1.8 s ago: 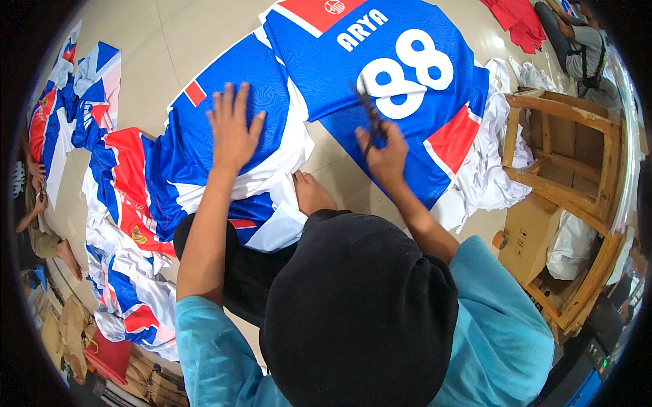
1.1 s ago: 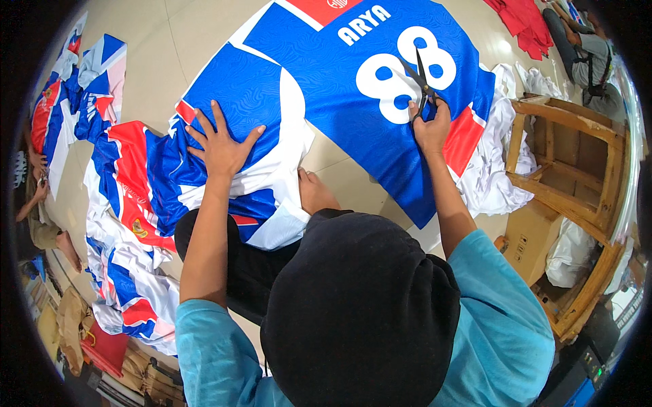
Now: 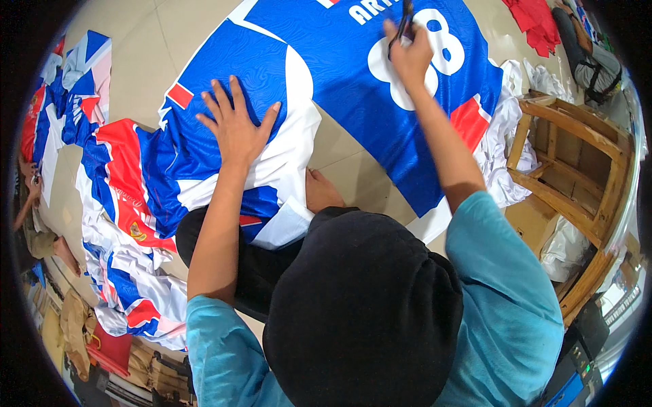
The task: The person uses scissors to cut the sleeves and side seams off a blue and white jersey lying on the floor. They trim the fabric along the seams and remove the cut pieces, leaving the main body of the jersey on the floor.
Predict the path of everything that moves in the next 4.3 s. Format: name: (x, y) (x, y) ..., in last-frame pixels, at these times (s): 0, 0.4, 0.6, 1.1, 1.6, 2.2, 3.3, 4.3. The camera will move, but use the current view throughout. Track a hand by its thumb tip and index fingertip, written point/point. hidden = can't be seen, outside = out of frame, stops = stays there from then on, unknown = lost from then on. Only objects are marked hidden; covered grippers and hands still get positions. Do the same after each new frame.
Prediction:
black scissors: (406, 20) (347, 164) (341, 166) (328, 156) (311, 140) (311, 134) stops
left hand: (280, 108)/(241, 78) (307, 142)/(298, 127) (305, 140)/(299, 130) (295, 132)/(294, 123) (293, 130)/(289, 117) (293, 131)/(289, 111) (293, 132)/(290, 117) (295, 132)/(290, 118)
right hand: (384, 27)/(405, 30) (341, 181)/(352, 192) (337, 185)/(347, 197) (321, 169)/(325, 187) (300, 153)/(302, 171) (297, 147)/(301, 166) (298, 147)/(303, 166) (303, 151)/(308, 165)

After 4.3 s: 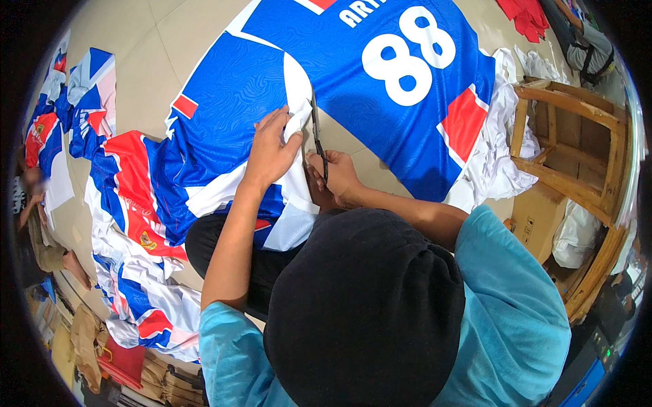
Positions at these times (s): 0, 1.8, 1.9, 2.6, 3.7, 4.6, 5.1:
black scissors: (317, 137) (319, 122) (319, 122) (316, 116) (321, 115) (326, 116) (327, 115)
right hand: (307, 154)/(313, 167) (316, 144)/(321, 157) (315, 143)/(321, 157) (308, 135)/(315, 146) (317, 138)/(323, 145) (325, 139)/(329, 145) (327, 141)/(332, 146)

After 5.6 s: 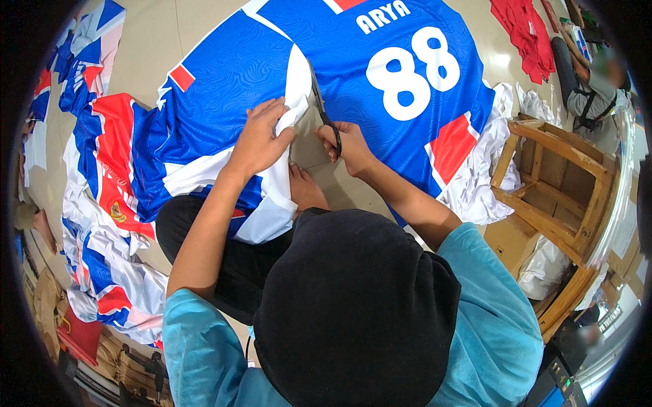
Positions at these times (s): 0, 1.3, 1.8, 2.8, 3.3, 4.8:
black scissors: (323, 110) (325, 100) (327, 99) (325, 85) stops
right hand: (318, 131)/(324, 138) (323, 122)/(332, 131) (326, 122)/(334, 130) (327, 106)/(338, 112) (326, 105)/(338, 111) (331, 106)/(344, 113)

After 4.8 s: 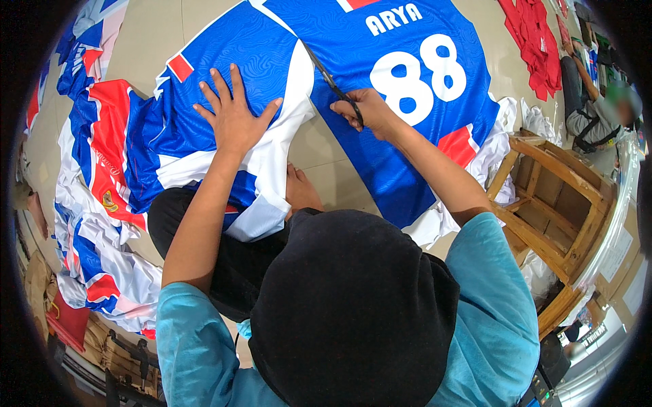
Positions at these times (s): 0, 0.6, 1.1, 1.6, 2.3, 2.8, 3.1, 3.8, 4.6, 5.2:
black scissors: (331, 82) (325, 69) (323, 68) (323, 68) (324, 69) (329, 70) (324, 61) (320, 56) (320, 56) (314, 46)
right hand: (332, 106)/(345, 114) (327, 92)/(339, 101) (325, 92)/(339, 100) (325, 92)/(338, 99) (327, 93)/(341, 100) (330, 94)/(347, 100) (328, 84)/(342, 92) (325, 79)/(340, 85) (324, 78)/(339, 84) (319, 68)/(332, 75)

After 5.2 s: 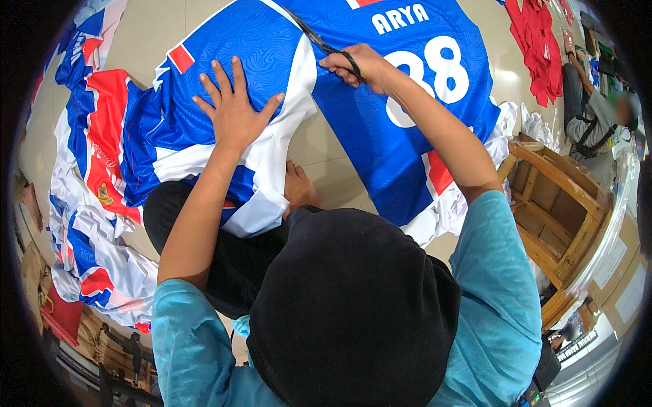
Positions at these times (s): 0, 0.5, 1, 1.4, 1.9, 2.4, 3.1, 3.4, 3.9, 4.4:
black scissors: (319, 42) (318, 40) (319, 40) (311, 32) (309, 29) (308, 28) (306, 24) (304, 25) (300, 20) (300, 16)
right hand: (323, 64)/(336, 71) (322, 62)/(337, 69) (324, 64)/(341, 69) (317, 53)/(334, 60) (317, 53)/(335, 58) (313, 50)/(330, 57) (309, 46)/(326, 53) (307, 47)/(322, 53) (298, 40)/(314, 46) (284, 22)/(294, 30)

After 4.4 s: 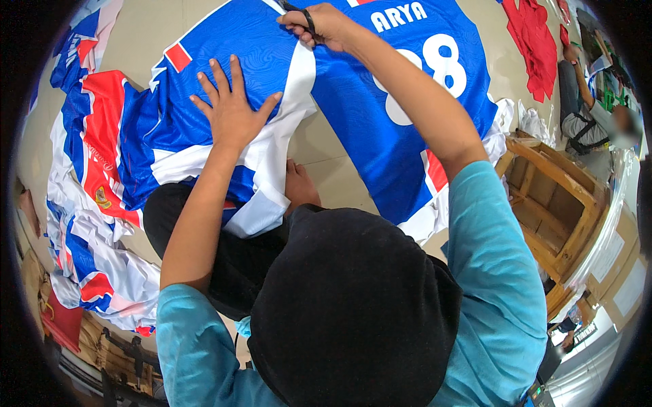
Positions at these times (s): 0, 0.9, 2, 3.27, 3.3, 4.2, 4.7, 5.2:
black scissors: (297, 14) (429, 177) (364, 164) hidden hidden (563, 78) (409, 86) (328, 167)
blue ARYA 88 jersey panel: (392, 94) (392, 94) (300, 64) outside outside outside (377, 3) (381, 10)
blue, white and red printed fabric sheet: (180, 122) (129, 167) (119, 199) stops
left hand: (277, 93)/(233, 55) (126, 146)/(110, 130) (231, 131)/(205, 117) unknown
right hand: (281, 20)/(291, 29) (411, 187)/(423, 193) (351, 185)/(369, 181) outside outside (549, 61)/(545, 68) (398, 97)/(396, 110) (329, 191)/(336, 197)

